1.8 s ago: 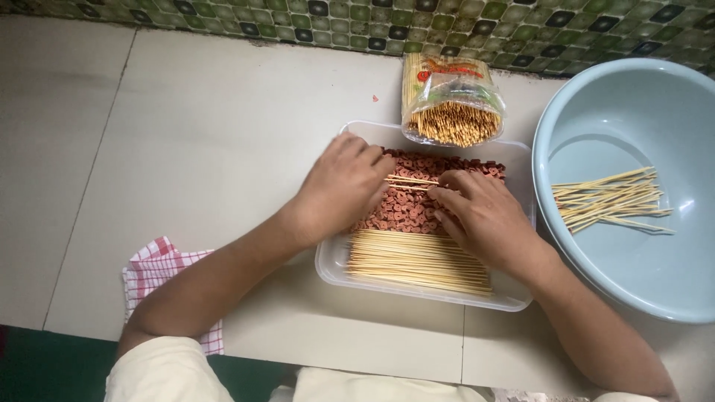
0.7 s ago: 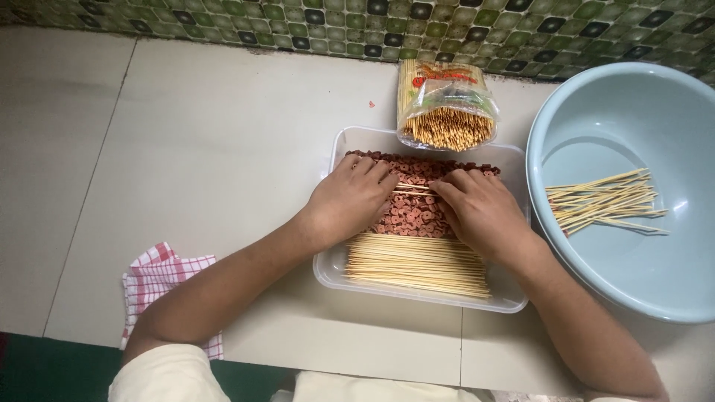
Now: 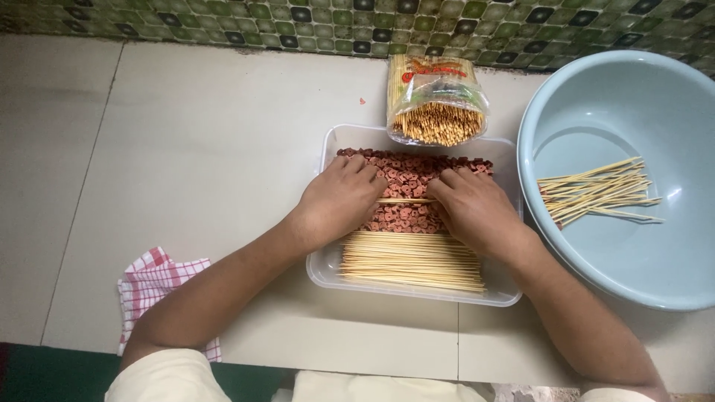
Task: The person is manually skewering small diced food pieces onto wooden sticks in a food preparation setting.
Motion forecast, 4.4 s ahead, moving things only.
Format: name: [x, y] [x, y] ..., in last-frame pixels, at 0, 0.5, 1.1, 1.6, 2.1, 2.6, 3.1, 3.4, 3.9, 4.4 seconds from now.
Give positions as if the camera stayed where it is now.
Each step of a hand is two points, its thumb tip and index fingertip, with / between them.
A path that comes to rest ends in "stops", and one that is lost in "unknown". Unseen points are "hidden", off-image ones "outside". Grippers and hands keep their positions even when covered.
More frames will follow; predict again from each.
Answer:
small bunch of wooden skewers with sausage pieces: [404, 201] [404, 205] [406, 196] [408, 197] [411, 197] [440, 196] [578, 185] [657, 192] outside [684, 182]
left hand: [369, 204]/[374, 185] [368, 204]/[371, 189] [382, 199]/[376, 190] [384, 197]/[379, 197] [386, 198]/[379, 198] [416, 199]/[418, 190] [541, 190]/[531, 180] [612, 196]/[606, 184] [663, 197]/[653, 184] [636, 197]/[636, 181]
right hand: [439, 206]/[436, 195] [440, 212]/[435, 200] [433, 206]/[434, 203] [431, 202]/[436, 203] [434, 202]/[437, 200] [468, 202]/[461, 200] [616, 189]/[614, 190] [694, 199]/[697, 204] outside [696, 185]/[689, 187]

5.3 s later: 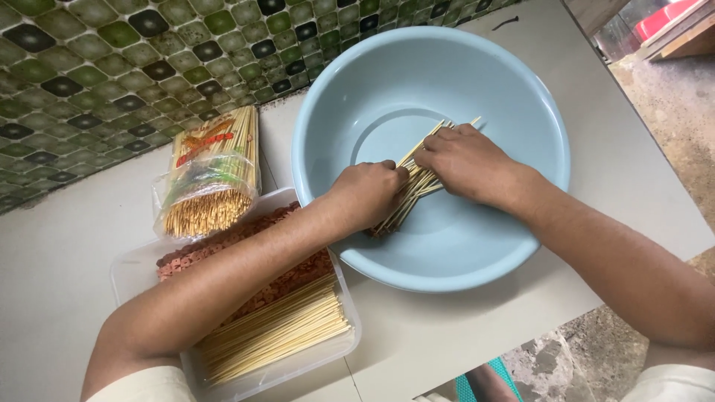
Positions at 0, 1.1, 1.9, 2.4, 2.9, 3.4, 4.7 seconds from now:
left hand: [391, 194]/[394, 181] [388, 199]/[383, 188] [379, 208]/[374, 191] [282, 275]/[275, 254] [224, 344]/[222, 324] [210, 384]/[214, 357] [215, 365]/[216, 360]
right hand: [436, 164]/[429, 166] [435, 178]/[423, 166] [425, 187]/[414, 169] [315, 268]/[301, 263] [251, 325]/[244, 320] [257, 353]/[247, 341] [266, 344]/[261, 332]

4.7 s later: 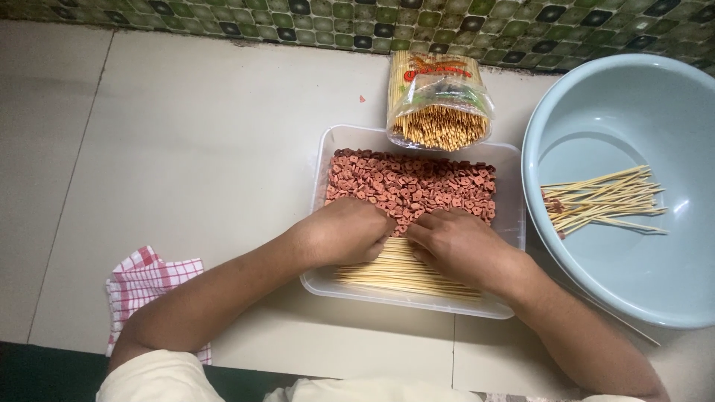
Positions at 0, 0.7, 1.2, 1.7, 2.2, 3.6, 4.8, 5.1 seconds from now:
single wooden skewer: hidden [401, 234] [403, 190] [469, 211] [470, 209] [482, 205] stops
left hand: [374, 245]/[367, 242] [380, 234]/[380, 229] [360, 185]/[358, 178] [387, 194]/[385, 191] [362, 197]/[377, 179] [400, 177]/[412, 166] [408, 181]/[415, 161] [398, 179]/[402, 173]
right hand: [418, 252]/[416, 240] [421, 239]/[417, 232] [440, 202]/[436, 196] [430, 216]/[421, 204] [436, 208]/[429, 201] [447, 193]/[438, 182] stops

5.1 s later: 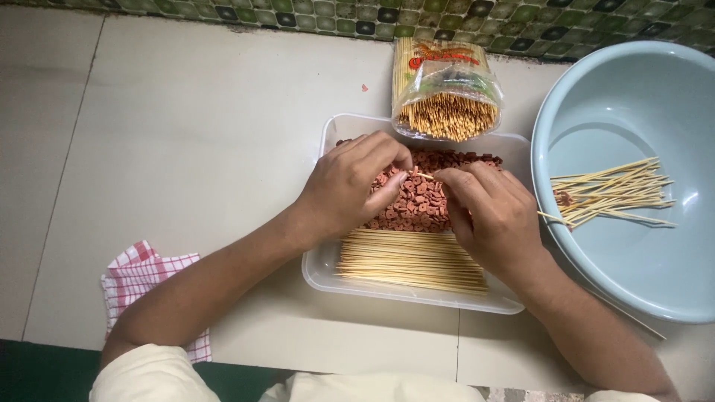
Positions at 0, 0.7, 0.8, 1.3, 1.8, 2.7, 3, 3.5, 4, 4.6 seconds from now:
single wooden skewer: [489, 198] [427, 165] [427, 162] [423, 157] [423, 156] [431, 158] stops
single wooden skewer: hidden hidden hidden hidden hidden hidden hidden hidden [439, 213] [476, 204]
left hand: [400, 172]/[404, 165] [361, 157]/[360, 156] [361, 156]/[359, 156] [358, 156]/[356, 152] [362, 153]/[359, 145] [385, 241]/[387, 225] [381, 244]/[383, 230] [376, 237]/[372, 230] [386, 211]/[389, 203] [387, 192]/[387, 185]
right hand: [450, 186]/[439, 175] [466, 185]/[459, 175] [459, 188]/[453, 174] [441, 195]/[441, 166] [441, 195]/[443, 163] [423, 245]/[418, 234] [424, 248]/[421, 238] [426, 247]/[425, 235] [426, 218]/[421, 215] [435, 208]/[422, 197]

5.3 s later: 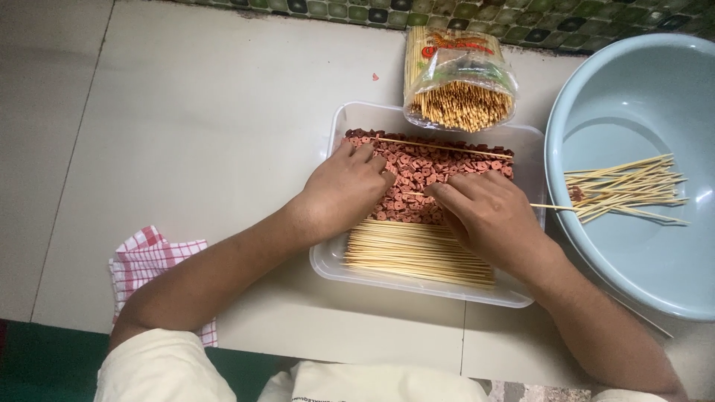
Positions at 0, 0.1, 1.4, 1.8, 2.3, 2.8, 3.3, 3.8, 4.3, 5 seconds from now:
single wooden skewer: [489, 201] [489, 202] [503, 193] [506, 193] [506, 195] [503, 194] [442, 159] [435, 159] stops
left hand: [371, 190]/[379, 180] [371, 189]/[378, 183] [416, 169]/[425, 158] [421, 174]/[430, 157] [430, 179]/[433, 156] [417, 175]/[416, 168] [377, 145]/[382, 137] [366, 151]/[369, 142] [363, 151]/[366, 144] [370, 149]/[369, 142]
right hand: [442, 202]/[434, 193] [441, 200]/[432, 193] [465, 179]/[455, 168] [463, 180]/[454, 171] [462, 183]/[451, 174] [460, 188]/[451, 179] [483, 181]/[470, 172] [461, 187]/[454, 170] [453, 191]/[451, 165] [448, 194]/[452, 168]

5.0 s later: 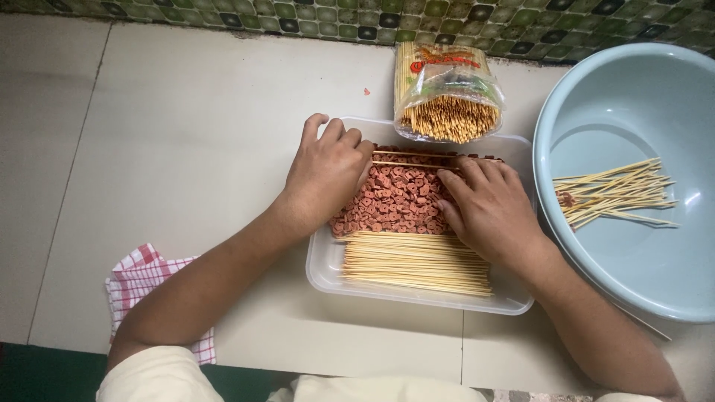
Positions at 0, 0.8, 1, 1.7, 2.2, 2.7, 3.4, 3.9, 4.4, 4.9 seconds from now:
single wooden skewer: hidden hidden hidden hidden hidden [413, 232] [426, 187] [480, 205] [483, 205] [488, 204]
left hand: [364, 159]/[362, 153] [390, 251]/[394, 233] [390, 253]/[396, 233] [389, 253]/[392, 235] [389, 250]/[391, 234] [402, 232]/[400, 217] [363, 171]/[361, 165] [392, 199]/[394, 187] [369, 197]/[384, 188] [375, 197]/[385, 191]
right hand: [442, 201]/[444, 175] [425, 250]/[424, 241] [425, 252]/[422, 243] [426, 250]/[425, 242] [431, 249]/[429, 242] [430, 237]/[426, 232] [450, 197]/[452, 194] [436, 217]/[435, 204] [444, 212]/[441, 203] [443, 211]/[442, 202]

